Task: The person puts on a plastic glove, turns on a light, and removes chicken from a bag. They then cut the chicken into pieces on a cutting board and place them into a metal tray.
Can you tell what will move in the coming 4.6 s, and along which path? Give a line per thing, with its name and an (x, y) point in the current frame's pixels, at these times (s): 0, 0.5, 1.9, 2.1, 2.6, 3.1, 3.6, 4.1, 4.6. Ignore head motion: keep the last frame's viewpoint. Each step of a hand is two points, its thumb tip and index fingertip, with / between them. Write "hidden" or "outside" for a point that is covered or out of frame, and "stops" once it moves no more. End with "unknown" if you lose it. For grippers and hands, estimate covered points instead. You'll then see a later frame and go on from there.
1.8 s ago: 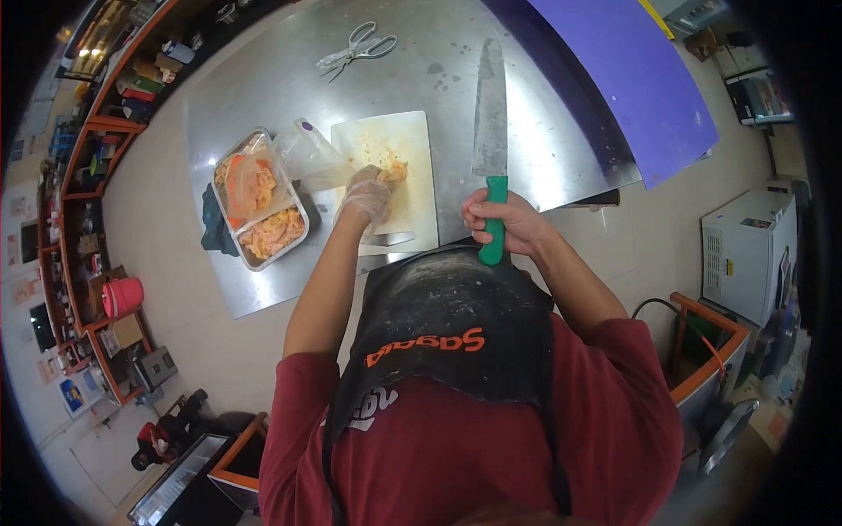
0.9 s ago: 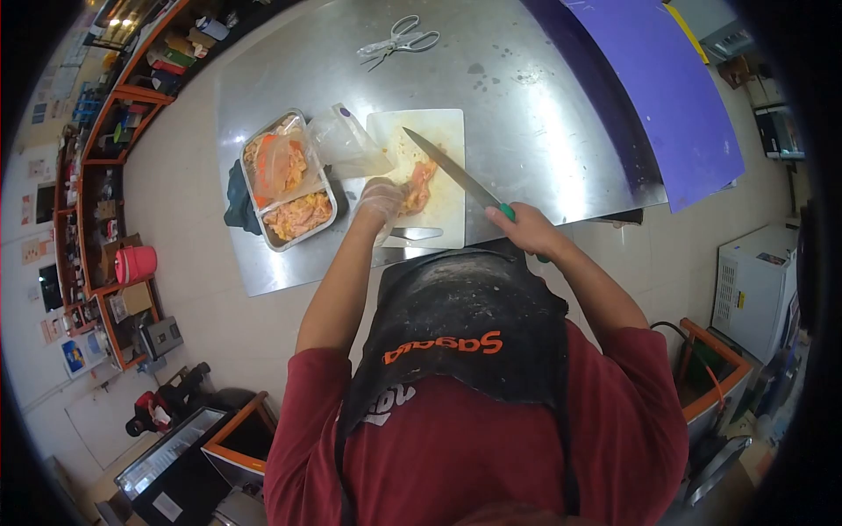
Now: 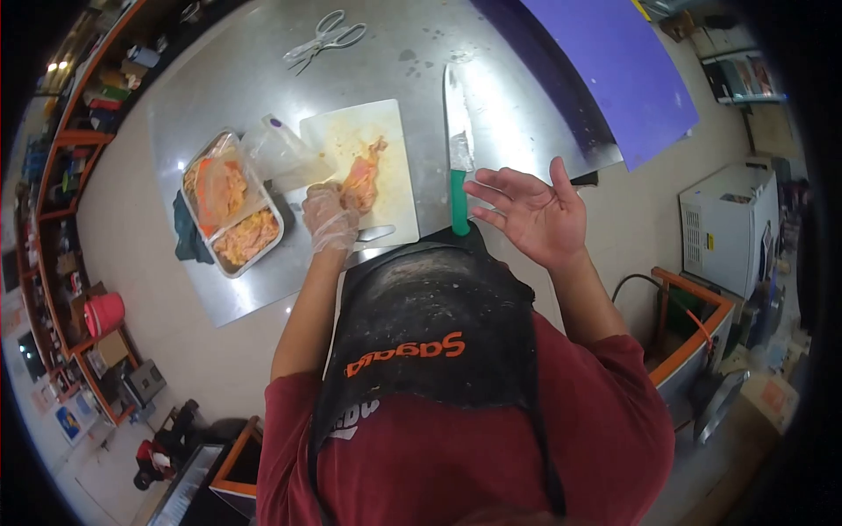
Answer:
large knife with green handle: (459, 147) (459, 147) (459, 147) (459, 147) (459, 147) (459, 147) (459, 147) (460, 148) (490, 149)
left hand: (348, 195)/(338, 192) (353, 195)/(343, 191) (366, 191)/(348, 187) (367, 191)/(350, 187) (357, 189)/(343, 187) (358, 188)/(342, 187) (362, 187)/(345, 190) (351, 182)/(348, 181) (367, 159)/(364, 155)
right hand: (558, 159)/(492, 167) (601, 179)/(522, 193) (510, 278)/(489, 287) (562, 249)/(540, 251) (677, 248)/(667, 215) (684, 247)/(660, 218) (681, 276)/(648, 293) (451, 192)/(475, 187) (492, 197)/(508, 205)

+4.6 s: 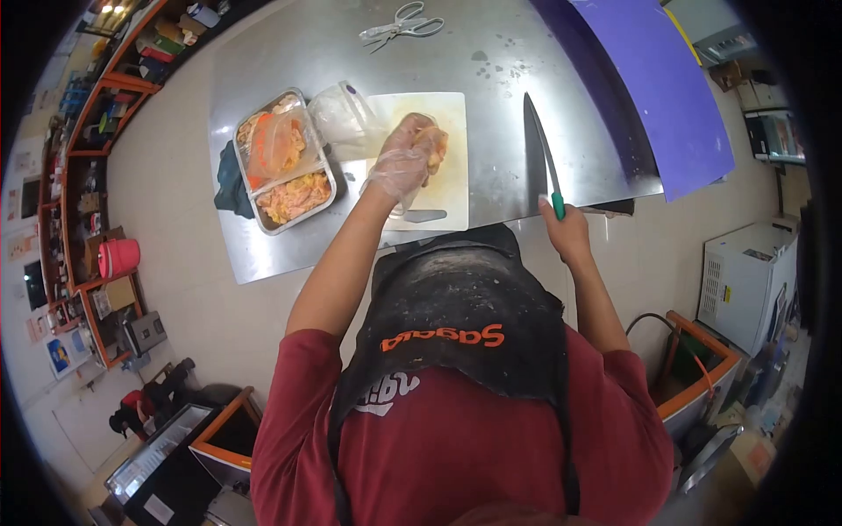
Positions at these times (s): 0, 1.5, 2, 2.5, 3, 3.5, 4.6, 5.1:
large knife with green handle: (546, 158) (452, 135) (420, 136) (423, 140) (430, 153) (441, 165) (449, 172) (451, 168)
raw chicken piece: (430, 145) (418, 168) (411, 165) (405, 165) (409, 168) (414, 161) (398, 176) (383, 187)
left hand: (440, 138)/(436, 135) (419, 159)/(409, 152) (433, 179)/(428, 168) (425, 174)/(423, 166) (409, 179)/(406, 176) (410, 167)/(411, 162) (380, 154)/(394, 158) (397, 156)/(392, 169)
right hand: (542, 202)/(556, 213) (486, 163)/(498, 178) (451, 165)/(463, 178) (454, 169)/(472, 183) (464, 181)/(480, 192) (473, 185)/(488, 195) (474, 186)/(490, 197) (483, 179)/(499, 189)

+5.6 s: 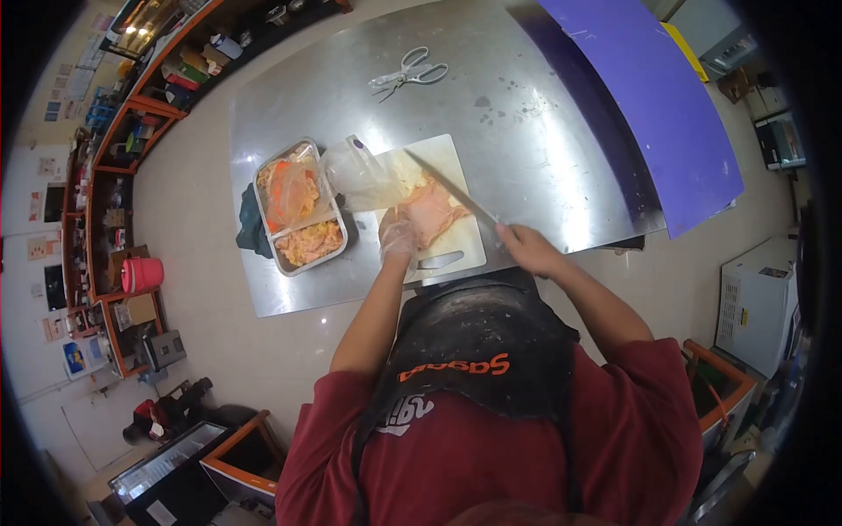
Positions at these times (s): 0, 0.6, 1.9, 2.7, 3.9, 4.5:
large knife with green handle: (463, 199) (446, 211) (452, 218) (421, 197) (454, 229) (430, 218)
raw chicken piece: (429, 213) (425, 216) (420, 212) (419, 216) (413, 238) (416, 251)
left hand: (412, 210)/(405, 213) (416, 231)/(408, 220) (426, 219)/(429, 210) (428, 242)/(426, 233) (413, 222)/(416, 222) (408, 227)/(403, 223)
right hand: (497, 225)/(503, 239) (480, 248)/(490, 250) (477, 245)/(492, 256) (445, 221)/(461, 237) (477, 246)/(493, 259) (448, 229)/(467, 246)

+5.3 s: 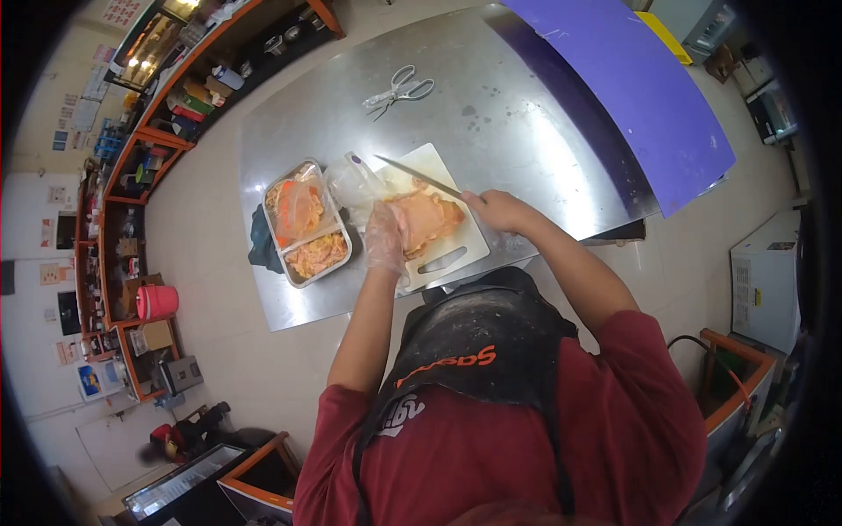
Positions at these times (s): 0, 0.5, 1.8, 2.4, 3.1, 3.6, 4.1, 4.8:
large knife with green handle: (441, 187) (448, 221) (419, 213) (435, 226) (443, 223) (453, 219) (444, 217) (445, 187)
raw chicken piece: (421, 220) (413, 239) (411, 235) (419, 236) (419, 241) (418, 237) (409, 234) (424, 230)
left hand: (391, 204)/(402, 210) (381, 244)/(381, 249) (422, 241)/(423, 231) (406, 230)/(404, 225) (403, 231)/(398, 234) (415, 251)/(403, 235) (420, 246)/(407, 225) (410, 221)/(400, 220)
right hand: (461, 197)/(481, 213) (468, 234)/(483, 242) (439, 231)/(457, 247) (457, 243)/(475, 258) (471, 227)/(490, 239) (485, 220)/(504, 225) (472, 220)/(492, 226) (478, 205)/(496, 221)

